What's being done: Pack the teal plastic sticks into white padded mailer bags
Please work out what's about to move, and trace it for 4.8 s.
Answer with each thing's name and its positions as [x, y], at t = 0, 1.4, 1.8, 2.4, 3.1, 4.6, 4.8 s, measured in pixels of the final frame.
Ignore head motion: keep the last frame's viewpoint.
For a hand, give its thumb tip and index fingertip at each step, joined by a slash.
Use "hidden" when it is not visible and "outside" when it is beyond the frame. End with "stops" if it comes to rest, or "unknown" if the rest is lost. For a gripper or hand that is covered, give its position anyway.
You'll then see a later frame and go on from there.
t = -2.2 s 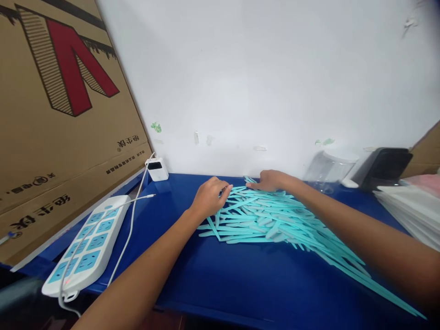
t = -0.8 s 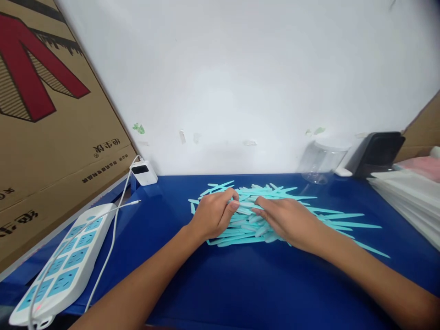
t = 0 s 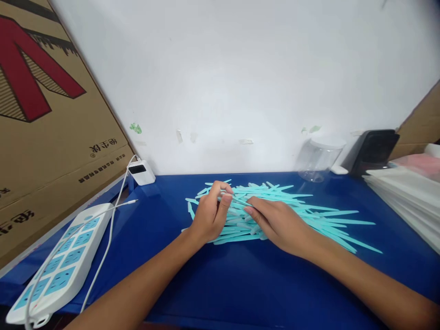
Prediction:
white padded mailer bag: [408, 185] hidden [229, 198] [216, 208] [221, 213] [206, 195] [205, 194]
bunch of teal plastic sticks: [239, 201] hidden [238, 180] [277, 170] [290, 192] hidden hidden
left hand: [231, 195]/[232, 197] [237, 200]/[233, 199] [232, 209]/[242, 176] [208, 189]/[254, 207] [212, 193]/[256, 214] [198, 178]/[233, 183] [199, 178]/[233, 183]

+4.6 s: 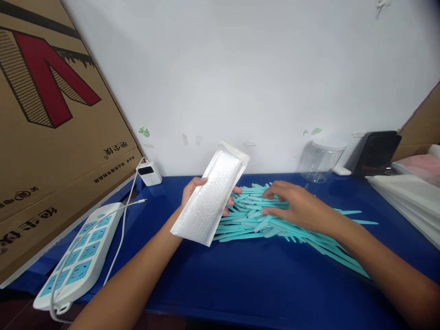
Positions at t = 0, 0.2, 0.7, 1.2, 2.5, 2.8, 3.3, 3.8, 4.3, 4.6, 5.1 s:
white padded mailer bag: [211, 194] [210, 194] [212, 196] [212, 197] [214, 200] [214, 199] [213, 215] [220, 223] [195, 187] [201, 192] [208, 203]
bunch of teal plastic sticks: hidden hidden [276, 195] [274, 179] [285, 161] [275, 169] [269, 189] hidden hidden hidden hidden
left hand: [203, 179]/[236, 183] [204, 179]/[236, 183] [207, 180]/[238, 183] [208, 182]/[238, 185] [212, 185]/[242, 188] [212, 186]/[242, 188] [217, 199]/[252, 217] [229, 207]/[256, 235] [185, 170]/[215, 165] [194, 170]/[223, 170] [211, 182]/[242, 195]
right hand: [264, 212]/[262, 200] [265, 205]/[260, 192] [268, 197]/[272, 200] [277, 185]/[278, 188] [286, 171]/[285, 180] [281, 175]/[276, 184] [276, 188]/[281, 198] [271, 194]/[270, 200] [304, 163]/[297, 170] [274, 187]/[271, 184] [270, 198]/[266, 184]

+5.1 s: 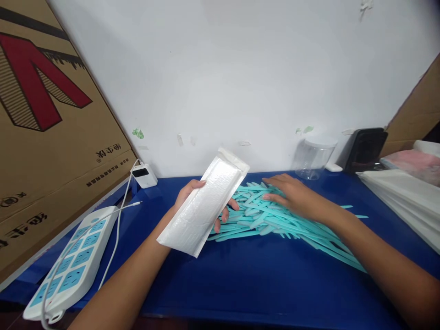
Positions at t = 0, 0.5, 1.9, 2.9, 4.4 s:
white padded mailer bag: [203, 203] [204, 203] [206, 204] [206, 213] [180, 187]
left hand: [206, 181]/[237, 193] [206, 182]/[238, 192] [208, 185]/[239, 196] [214, 195]/[240, 215] [162, 184]/[213, 158]
right hand: [265, 196]/[261, 182] [274, 202]/[279, 202] [272, 202]/[282, 206] [275, 191]/[283, 194] [274, 191]/[278, 193]

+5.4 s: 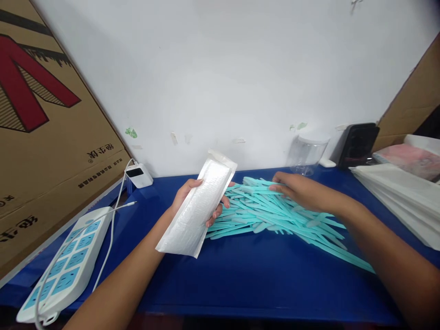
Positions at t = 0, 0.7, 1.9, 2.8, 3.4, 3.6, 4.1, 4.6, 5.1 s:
white padded mailer bag: [198, 204] [201, 215] [207, 227] [186, 195] [200, 209] [200, 210] [200, 210] [200, 211] [201, 220]
bunch of teal plastic sticks: [267, 184] [260, 178] [257, 197] hidden hidden hidden hidden hidden hidden
bunch of teal plastic sticks: hidden hidden hidden hidden hidden hidden [257, 192] [266, 163] [260, 188]
left hand: [202, 181]/[233, 184] [208, 190]/[243, 204] [222, 202]/[247, 230] [174, 182]/[219, 167] [206, 183]/[239, 189] [208, 185]/[240, 192] [209, 184]/[240, 192] [208, 184]/[239, 192] [216, 194]/[247, 212]
right hand: [269, 186]/[277, 192] [269, 179]/[271, 187] [255, 191]/[247, 197] [260, 189]/[267, 193] [261, 192]/[270, 198] [263, 186]/[268, 196] [255, 199]/[265, 204] [269, 169]/[274, 181] [261, 192]/[258, 192]

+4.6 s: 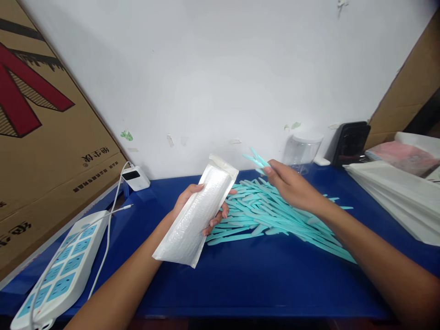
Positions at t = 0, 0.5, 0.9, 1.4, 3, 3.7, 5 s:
white padded mailer bag: [197, 212] [196, 222] [203, 229] [203, 216] hidden [162, 157] [154, 157]
bunch of teal plastic sticks: [261, 163] [255, 188] [252, 191] [253, 188] hidden hidden hidden
left hand: [205, 186]/[235, 193] [212, 195]/[243, 212] [223, 206]/[241, 240] [204, 198]/[242, 205] unknown
right hand: [264, 169]/[270, 180] [256, 192]/[254, 192] [253, 205]/[244, 204] [274, 173]/[269, 175] [257, 182]/[253, 185] [261, 178]/[258, 181] unknown

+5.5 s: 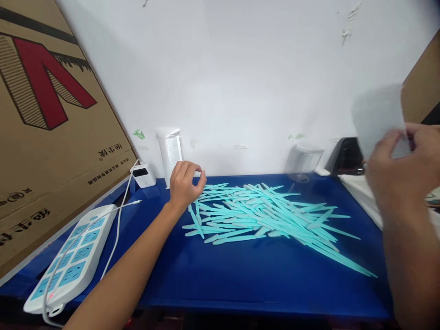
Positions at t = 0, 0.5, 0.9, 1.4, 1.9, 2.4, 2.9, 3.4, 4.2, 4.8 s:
white padded mailer bag: [380, 126] [257, 169] [235, 172] [236, 186] [213, 167] [208, 168] [208, 170] [207, 170] [218, 181] [223, 175]
bunch of teal plastic sticks: hidden hidden hidden hidden hidden hidden [272, 197] [271, 192] [270, 181] [275, 169]
left hand: [203, 173]/[201, 174] [253, 206]/[230, 163] [223, 191]/[219, 156] [235, 199]/[235, 167] [211, 181]/[208, 154] [207, 181]/[205, 157] [208, 182]/[206, 158] [207, 181]/[206, 158] [212, 194]/[219, 169] [214, 193]/[224, 179]
right hand: [386, 141]/[393, 136] [255, 185]/[254, 176] [282, 175]/[271, 182] [265, 197]/[255, 198] [269, 194]/[270, 189] [286, 207]/[291, 199] [269, 207]/[285, 208] unknown

